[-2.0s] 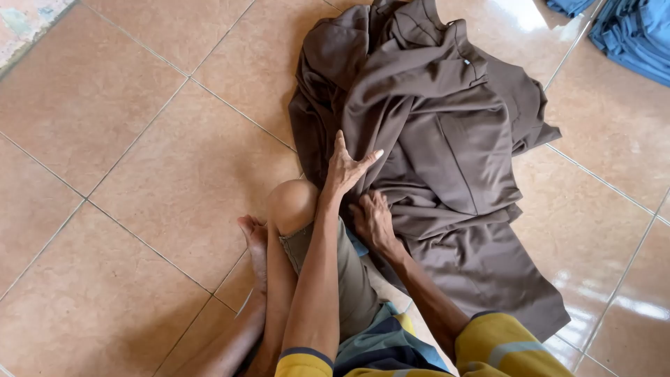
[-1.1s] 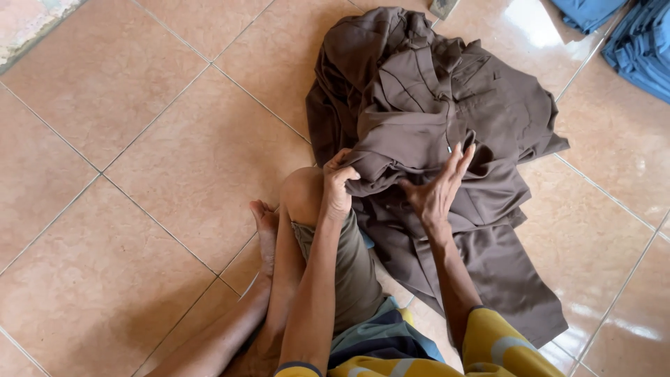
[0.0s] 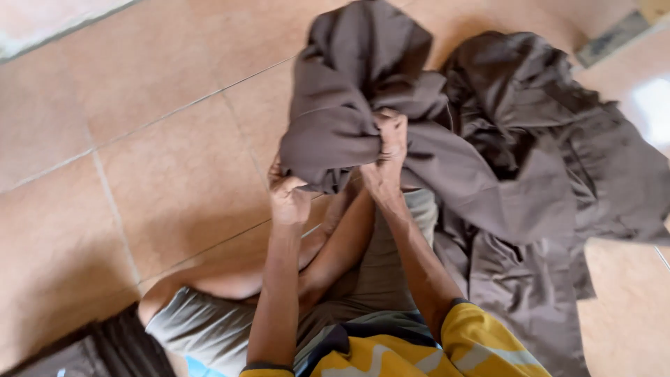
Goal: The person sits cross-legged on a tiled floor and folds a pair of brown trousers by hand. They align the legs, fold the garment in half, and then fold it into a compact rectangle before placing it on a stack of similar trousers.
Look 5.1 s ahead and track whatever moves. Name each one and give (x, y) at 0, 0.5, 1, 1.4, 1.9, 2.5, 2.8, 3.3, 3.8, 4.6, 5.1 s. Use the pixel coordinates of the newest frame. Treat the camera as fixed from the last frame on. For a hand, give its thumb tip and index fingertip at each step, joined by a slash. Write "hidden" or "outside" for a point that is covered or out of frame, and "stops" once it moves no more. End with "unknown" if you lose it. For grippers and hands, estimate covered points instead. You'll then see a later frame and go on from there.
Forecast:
brown trousers: (356, 110) (246, 174) (228, 184) (225, 184) (230, 191) (216, 187) (219, 186) (259, 191) (246, 200) (248, 189) (258, 188)
left hand: (310, 179)/(296, 147) (233, 224)/(222, 229) (193, 215)/(209, 227) (237, 214)/(217, 229) (247, 218)/(220, 227) (188, 228)/(142, 203) (235, 210)/(219, 190) (275, 235)/(272, 219) (235, 212)/(244, 222) (207, 213)/(217, 219) (199, 223)/(207, 225)
right hand: (355, 137)/(366, 126) (287, 212)/(274, 168) (271, 218)/(258, 210) (285, 221)/(283, 174) (256, 215)/(265, 207) (247, 243)/(255, 230) (260, 198)/(255, 187) (292, 200)/(293, 194) (272, 187)/(269, 184) (294, 150)/(290, 147) (323, 177)/(306, 157)

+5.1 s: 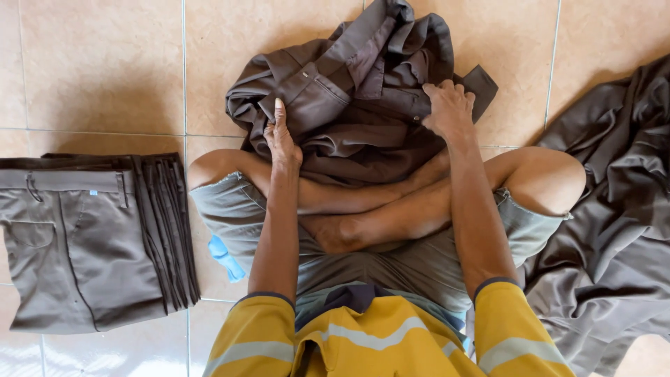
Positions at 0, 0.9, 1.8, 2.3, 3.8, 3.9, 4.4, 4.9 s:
brown trousers: (356, 96) (363, 92) (322, 90) (312, 77) (334, 71) (337, 69) (350, 74) (351, 73)
left hand: (278, 103)/(283, 109) (384, 77)/(377, 66) (227, 51)/(227, 48) (178, 91)/(177, 86) (162, 107)/(170, 110) (159, 113)/(168, 113) (165, 117)/(171, 125) (170, 102)/(179, 115)
right hand: (430, 121)/(425, 89) (414, 114)/(411, 72) (345, 175)/(367, 108) (387, 116)/(424, 71) (409, 85)/(416, 41) (423, 65)/(416, 63) (429, 124)/(430, 87) (451, 138)/(454, 130)

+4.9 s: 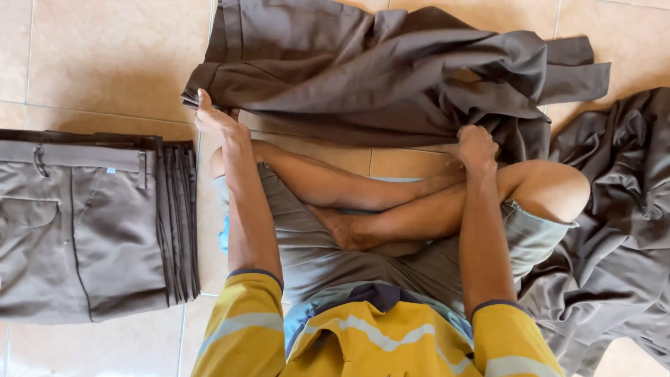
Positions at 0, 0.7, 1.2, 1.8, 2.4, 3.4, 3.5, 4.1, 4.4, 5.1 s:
brown trousers: (372, 79) (368, 74) (359, 73) (359, 78) (375, 71) (401, 68) (398, 64) (351, 58) (326, 72) (370, 48)
left hand: (197, 87)/(200, 102) (201, 91)/(205, 106) (200, 93)/(210, 95) (213, 104)/(196, 112) (196, 95)/(205, 107) (327, 89)/(295, 66) (378, 105)/(341, 72) (261, 57)/(277, 19) (193, 39)/(202, 6) (228, 102)/(237, 86)
right hand: (453, 148)/(457, 141) (408, 93)/(403, 70) (480, 14)/(475, 17) (412, 128)/(412, 130) (426, 107)/(428, 104) (431, 91)/(423, 89) (423, 88)/(415, 85) (432, 103)/(436, 88) (445, 128)/(444, 119) (504, 114)/(493, 107)

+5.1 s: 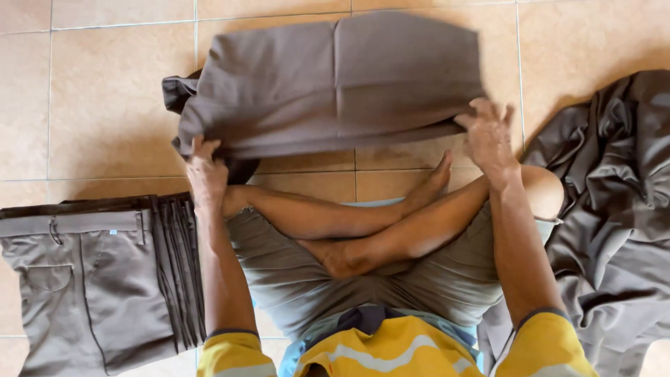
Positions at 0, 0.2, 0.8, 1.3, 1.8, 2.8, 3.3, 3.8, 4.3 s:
brown trousers: (330, 89) (324, 103) (311, 95) (306, 95) (309, 102) (302, 114) (306, 118) (295, 116) (313, 110)
left hand: (209, 156)/(216, 141) (241, 160)/(241, 144) (291, 151)/(285, 135) (274, 136)/(276, 131) (298, 144)/(281, 133) (311, 134)/(279, 111) (318, 143)/(287, 114) (321, 148)/(289, 113) (324, 140)/(293, 109)
right hand: (472, 127)/(460, 122) (442, 149)/(436, 131) (442, 123)/(450, 111) (462, 95)/(467, 95) (456, 127)/(457, 127) (447, 125)/(454, 126) (462, 122)/(465, 124) (425, 94)/(426, 98) (459, 108)/(470, 100)

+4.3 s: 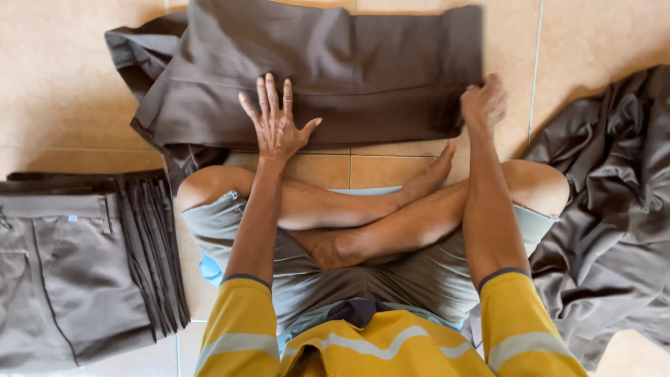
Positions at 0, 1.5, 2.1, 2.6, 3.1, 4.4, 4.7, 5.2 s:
brown trousers: (309, 82) (317, 85) (316, 87) (304, 87) (294, 81) (317, 83) (321, 87) (321, 87)
left hand: (321, 118)/(287, 80) (332, 138)/(319, 111) (332, 138)/(321, 118) (323, 120)/(312, 108) (292, 120)/(281, 90) (298, 114)/(270, 93) (329, 119)/(317, 117) (325, 128)/(316, 126)
right hand: (471, 90)/(483, 80) (486, 92)/(510, 77) (383, 100)/(383, 89) (468, 79)/(478, 80) (447, 78)/(457, 91) (472, 86)/(480, 90) (475, 86)/(478, 90) (475, 92)/(481, 92)

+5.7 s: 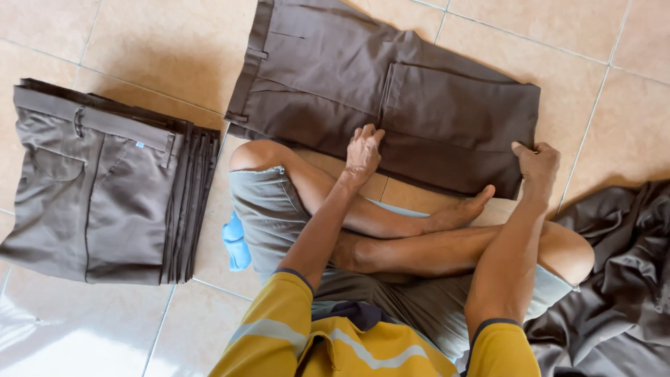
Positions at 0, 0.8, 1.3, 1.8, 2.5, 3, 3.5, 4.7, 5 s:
brown trousers: (382, 105) (380, 96) (378, 98) (390, 100) (394, 92) (392, 94) (374, 44) (451, 101) (436, 87)
left hand: (371, 147)/(381, 138) (408, 188)/(411, 180) (425, 184)/(420, 181) (385, 148)/(372, 121) (344, 107)/(325, 93) (344, 88)/(331, 74) (416, 28)/(421, 14) (371, 115)/(357, 106) (406, 176)/(399, 175)
right hand: (515, 145)/(526, 157) (427, 45)/(433, 41) (432, 144)/(434, 153) (435, 154)/(445, 156) (447, 151)/(456, 154) (445, 143)/(455, 155) (468, 133)/(453, 159) (408, 156)/(437, 141) (460, 142)/(472, 113)

